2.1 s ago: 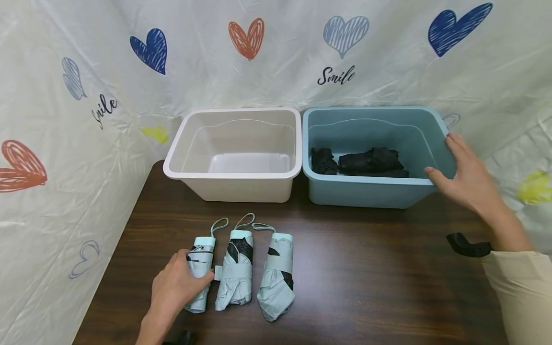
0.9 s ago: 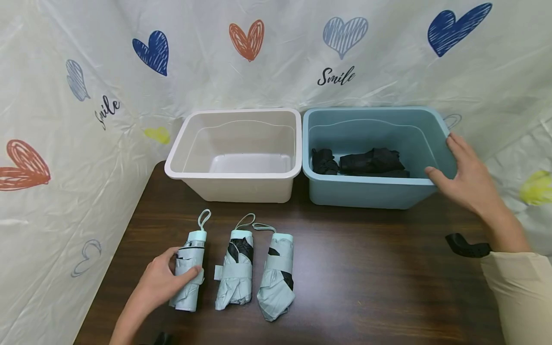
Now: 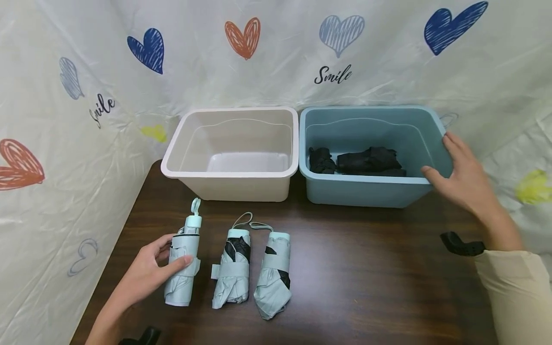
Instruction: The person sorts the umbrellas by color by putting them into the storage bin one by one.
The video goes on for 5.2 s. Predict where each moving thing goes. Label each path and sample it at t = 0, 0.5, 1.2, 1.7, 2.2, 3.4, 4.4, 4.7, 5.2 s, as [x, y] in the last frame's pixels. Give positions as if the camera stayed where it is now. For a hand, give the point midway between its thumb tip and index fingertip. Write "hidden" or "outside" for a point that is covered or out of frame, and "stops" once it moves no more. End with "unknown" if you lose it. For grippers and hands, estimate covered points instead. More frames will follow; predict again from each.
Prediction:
light blue folded umbrella: [183, 264] [188, 254] [196, 221] [197, 170] [204, 148] [238, 138] [252, 169] stops
left hand: [195, 247] [200, 237] [208, 208] [208, 160] [218, 137] [250, 134] [257, 122] [246, 129] [232, 133]

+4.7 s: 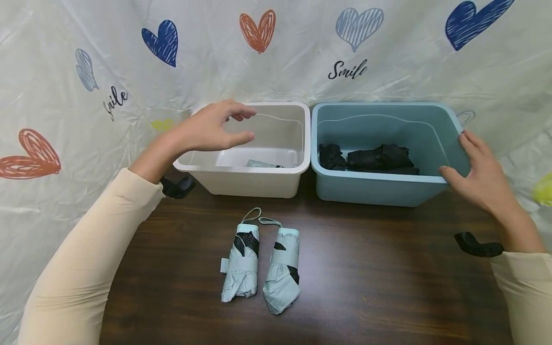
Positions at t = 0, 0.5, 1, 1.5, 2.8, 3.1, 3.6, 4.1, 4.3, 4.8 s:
left hand: [260, 124] [245, 128] [242, 150] [235, 190] [251, 240] [253, 242] [253, 248] [251, 252] stops

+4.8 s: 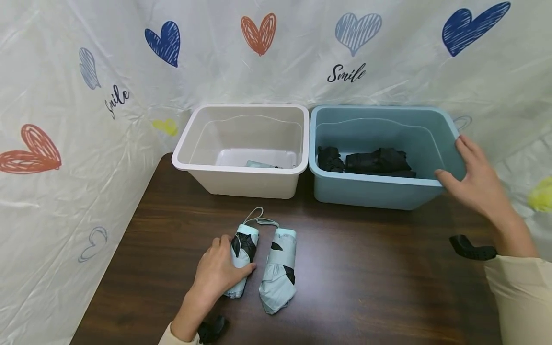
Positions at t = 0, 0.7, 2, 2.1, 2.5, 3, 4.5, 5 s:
light blue folded umbrella: [241, 261] [237, 261] [210, 229] [206, 223] [198, 204] [191, 166] [202, 119] [205, 126]
left hand: [248, 255] [244, 253] [220, 219] [216, 212] [208, 192] [199, 150] [210, 106] [213, 112]

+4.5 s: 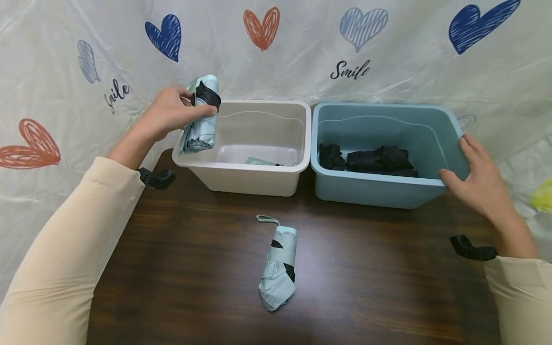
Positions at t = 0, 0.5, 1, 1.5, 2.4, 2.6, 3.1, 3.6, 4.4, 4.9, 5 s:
light blue folded umbrella: [203, 115] [206, 123] [227, 155] stops
left hand: [211, 102] [214, 108] [201, 105] [203, 114] [217, 139] [222, 151] [242, 193] [260, 220] [283, 249] [290, 251] [290, 251]

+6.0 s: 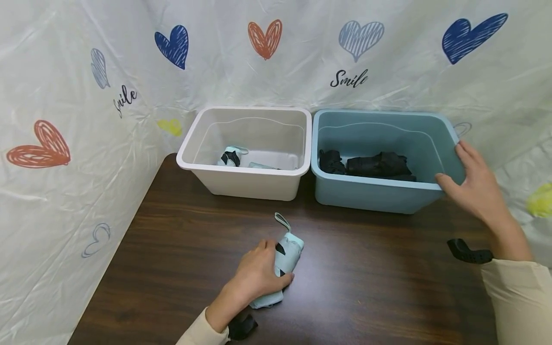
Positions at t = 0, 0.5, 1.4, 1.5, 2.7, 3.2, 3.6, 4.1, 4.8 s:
light blue folded umbrella: [279, 269] [277, 267] [275, 265] [275, 264] [257, 243] [255, 220] [255, 198] [253, 171] [255, 151]
left hand: [291, 262] [290, 260] [290, 261] [290, 261] [273, 241] [271, 221] [273, 199] [270, 172] [275, 153]

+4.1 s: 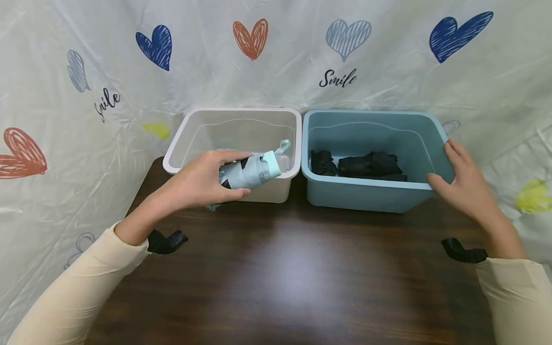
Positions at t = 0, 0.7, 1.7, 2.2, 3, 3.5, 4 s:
light blue folded umbrella: [240, 175] [242, 155] [252, 128] [248, 154] stops
left hand: [258, 175] [263, 155] [268, 128] [256, 121] [224, 140] [219, 149] [216, 169]

